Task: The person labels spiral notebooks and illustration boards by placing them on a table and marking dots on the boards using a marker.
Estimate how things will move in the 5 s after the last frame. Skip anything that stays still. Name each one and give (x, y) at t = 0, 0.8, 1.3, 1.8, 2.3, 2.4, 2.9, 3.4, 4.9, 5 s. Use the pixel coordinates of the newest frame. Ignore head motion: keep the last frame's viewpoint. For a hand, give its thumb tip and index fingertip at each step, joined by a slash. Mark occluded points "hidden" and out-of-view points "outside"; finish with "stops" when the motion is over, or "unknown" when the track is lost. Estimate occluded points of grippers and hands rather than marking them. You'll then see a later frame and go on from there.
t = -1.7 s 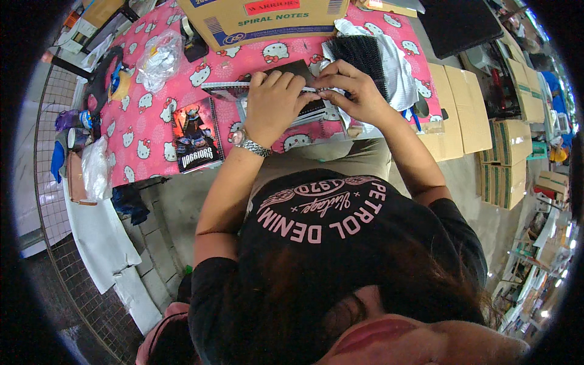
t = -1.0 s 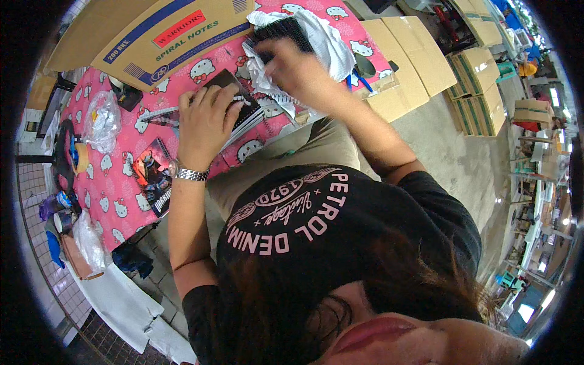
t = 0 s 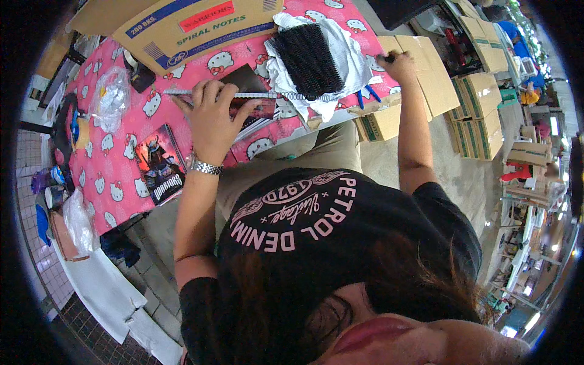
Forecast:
Warriors spiral notebook: (224, 99) (223, 101) (225, 103) (227, 107) (227, 102) (228, 103) (231, 108) (243, 109) (245, 80) (231, 93)
dark green rubber pad: (388, 59) (281, 81) (276, 78) (262, 74) (245, 82) (250, 81) (243, 76) (235, 84) (380, 70) (380, 70)
blue-handled pliers: (366, 94) (366, 94) (366, 94) (366, 94) (366, 94) (366, 94) (366, 94) (366, 94) (392, 94) (370, 97)
left hand: (255, 103)/(233, 92) (262, 112)/(237, 96) (256, 107)/(235, 90) (236, 104)/(212, 89) (241, 105)/(216, 89) (247, 106)/(220, 89) (214, 106)/(191, 95) (211, 110)/(195, 100) (207, 98)/(204, 91) (197, 112)/(191, 105)
right hand: (376, 62)/(390, 54) (275, 91)/(261, 92) (279, 73)/(256, 84) (278, 61)/(244, 78) (245, 84)/(233, 89) (251, 84)/(235, 88) (251, 64)/(220, 80) (227, 78)/(209, 91) (381, 87)/(389, 83) (359, 91)/(373, 74)

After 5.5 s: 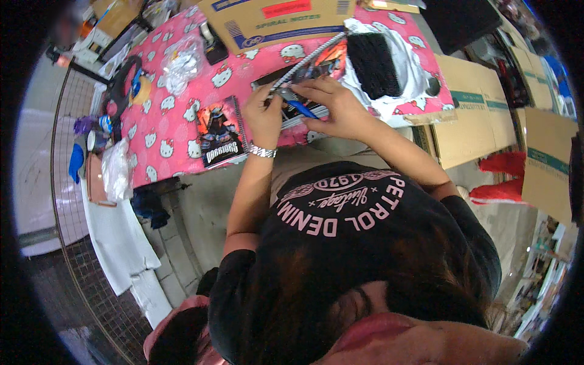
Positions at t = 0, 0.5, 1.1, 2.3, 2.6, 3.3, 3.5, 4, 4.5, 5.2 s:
Warriors spiral notebook: (312, 68) (222, 96) (221, 117) (221, 117) (221, 117) (221, 117) hidden hidden hidden hidden
blue-handled pliers: (297, 103) (314, 76) (305, 95) (299, 90) (297, 89) (297, 89) hidden hidden hidden hidden
small round blue stamp: hidden hidden hidden hidden hidden (470, 113) (483, 123) (509, 161) (531, 173) (517, 110)
red and black pens: hidden hidden hidden hidden hidden (474, 108) (491, 119) (514, 161) (535, 170) (542, 118)
left hand: (276, 94)/(277, 81) (197, 101)/(196, 89) (193, 98)/(192, 95) (160, 80)/(153, 85) (171, 56)/(171, 53) (474, 111)/(474, 116) (488, 125)/(489, 127) (513, 165)/(510, 165) (534, 177)/(533, 169) (519, 107)/(517, 107)
right hand: (310, 122)/(296, 88) (322, 101)/(309, 65) (311, 106)/(296, 85) (304, 118)/(291, 98) (317, 88)/(309, 70) (484, 125)/(470, 117) (495, 126)/(485, 120) (514, 163)/(508, 159) (536, 173)/(537, 168) (542, 113)/(538, 111)

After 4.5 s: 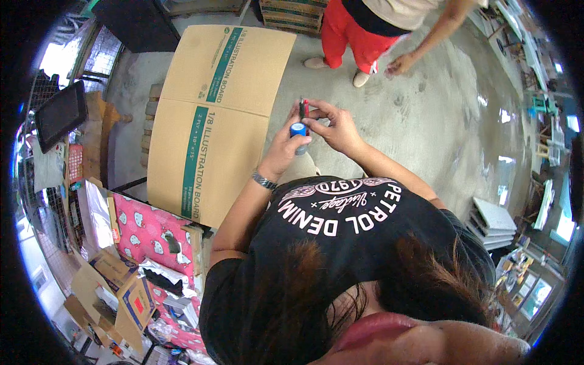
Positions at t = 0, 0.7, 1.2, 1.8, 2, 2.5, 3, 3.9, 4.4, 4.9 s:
small round blue stamp: (298, 137) (225, 45) (224, 6) (149, 20) (130, 22) (89, 99) (123, 151) (186, 190) (176, 167) (187, 175)
red and black pens: (304, 111) outside outside (150, 8) (133, 10) (83, 99) (124, 158) (187, 194) (179, 172) (189, 180)
flattened illustration board carton: (210, 123) (210, 123) (210, 123) (210, 123) (210, 123) (210, 123) (210, 123) (218, 122) (219, 116) (217, 109)
left hand: (306, 137)/(303, 107) (222, 39)/(223, 40) (216, 4)/(217, 10) (142, 26)/(142, 36) (126, 20)/(124, 29) (139, 73)/(145, 82) (161, 88)/(170, 89) (160, 110)/(181, 120) (166, 88)/(186, 95) (175, 150)/(190, 157)
right hand: (307, 121)/(305, 100) outside outside (148, 10)/(149, 19) (131, 13)/(133, 19) (86, 98)/(88, 102) (122, 146)/(125, 157) (183, 189)/(187, 193) (175, 166)/(181, 170) (186, 172)/(188, 178)

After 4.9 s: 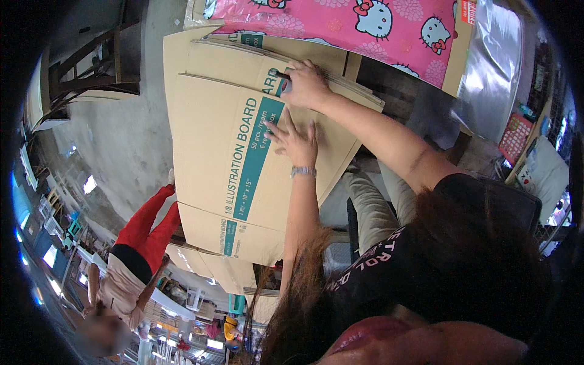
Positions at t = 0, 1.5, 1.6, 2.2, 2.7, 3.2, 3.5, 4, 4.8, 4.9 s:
small round blue stamp: (286, 86) (287, 85) (287, 86) (292, 79) (282, 57) (304, 29) (323, 42) (316, 43) hidden hidden
red and black pens: (282, 76) (281, 75) (281, 76) (284, 74) (276, 49) (303, 40) (319, 36) (313, 35) (317, 21) (324, 19)
flattened illustration board carton: (248, 178) (245, 196) (244, 196) (247, 199) (251, 197) (251, 194) (251, 196) (248, 193) (249, 205) (248, 204)
flattened illustration board carton: (274, 84) (278, 128) (278, 128) (275, 131) (276, 130) (276, 130) (276, 130) (276, 130) (276, 140) (278, 138)
flattened illustration board carton: hidden (284, 100) (283, 100) (280, 102) (280, 102) (280, 102) (280, 102) (280, 102) (278, 119) (280, 118)
flattened illustration board carton: hidden hidden hidden (293, 73) (291, 83) (291, 83) (291, 83) (291, 83) (288, 103) (292, 102)
flattened illustration board carton: hidden hidden hidden (309, 49) (298, 64) (297, 69) (297, 69) (297, 69) (291, 93) (296, 92)
flattened illustration board carton: hidden hidden hidden hidden hidden (309, 58) (309, 58) (309, 58) (309, 75) (315, 74)
flattened illustration board carton: (252, 40) (252, 40) (252, 40) (252, 40) (252, 40) (252, 40) (292, 35) (292, 36) (288, 44) (293, 42)
left hand: (314, 123)/(286, 112) (303, 170)/(288, 144) (303, 170)/(288, 144) (300, 171)/(284, 148) (299, 169)/(284, 148) (298, 165)/(282, 145) (299, 170)/(284, 148) (302, 157)/(287, 149) (296, 212)/(306, 204) (298, 208)/(306, 203)
right hand: (285, 93)/(288, 78) (289, 86)/(295, 71) (289, 86)/(295, 72) (293, 89)/(291, 75) (282, 65)/(282, 55) (291, 36)/(294, 25) (316, 46)/(319, 34) (311, 47)/(316, 33) (317, 37)/(316, 25) (324, 35)/(326, 23)

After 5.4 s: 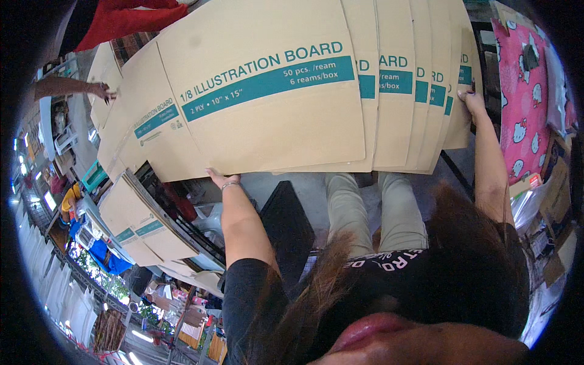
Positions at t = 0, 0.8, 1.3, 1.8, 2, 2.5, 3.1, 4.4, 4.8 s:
small round blue stamp: hidden (445, 102) (412, 92) (452, 87) (459, 105) (450, 108) (451, 108) (276, 109) (276, 112)
red and black pens: (473, 87) (450, 96) (416, 83) (457, 82) (469, 94) (457, 98) (457, 105) (373, 81) (302, 82)
flattened illustration board carton: (233, 96) (226, 96) (222, 93) (223, 87) stops
flattened illustration board carton: (367, 87) (338, 92) (342, 91) (334, 83) stops
flattened illustration board carton: (395, 82) (366, 87) (365, 82) stops
flattened illustration board carton: (422, 92) (394, 98) (392, 90) stops
flattened illustration board carton: (437, 95) (413, 101) (420, 106) (409, 93) stops
flattened illustration board carton: (449, 106) (425, 112) (426, 118) (426, 112) (427, 110) (422, 102) stops
flattened illustration board carton: (465, 75) (446, 82) (450, 88) (444, 84) (448, 90) (441, 92) (430, 90) (441, 93) (441, 93)
left hand: (205, 170)/(216, 159) (197, 140)/(185, 151) (326, 97)/(327, 76) (424, 140)/(426, 132) (428, 139)/(426, 133) (437, 138)/(448, 128) (430, 131)/(439, 122) (296, 95)/(280, 102) (285, 104)/(277, 108)
right hand: (458, 92)/(462, 94) (437, 100)/(451, 99) (411, 92)/(421, 89) (446, 88)/(453, 88) (456, 92)/(454, 92) (451, 99)/(444, 98) (454, 96)/(448, 95) (361, 82)/(369, 78) (288, 94)/(303, 97)

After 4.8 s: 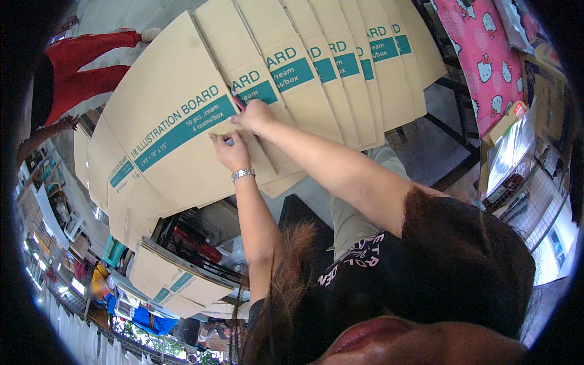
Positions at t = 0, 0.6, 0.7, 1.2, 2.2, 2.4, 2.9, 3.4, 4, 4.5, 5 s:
small round blue stamp: (229, 141) (243, 129) (242, 131) (233, 127) (238, 102) (250, 82) (260, 69) (252, 72) (242, 55) (257, 55) (214, 58)
red and black pens: (240, 103) (316, 56) (346, 53) (340, 37) (246, 100) (190, 132) (239, 91) stops
left hand: (234, 131)/(229, 137) (256, 125)/(233, 127) (254, 126)/(226, 129) (247, 121)/(224, 124) (225, 101)/(233, 88) (178, 133)/(184, 119) (266, 92)/(238, 77) (266, 93)/(235, 72) stops
right hand: (231, 121)/(248, 117) (310, 67)/(313, 57) (337, 59)/(340, 41) (337, 52)/(343, 28) (241, 107)/(239, 97) (253, 84)/(248, 83) (262, 56)/(256, 73) (258, 58)/(260, 73) (251, 40)/(240, 59) (256, 38)/(255, 47) (207, 61)/(218, 52)

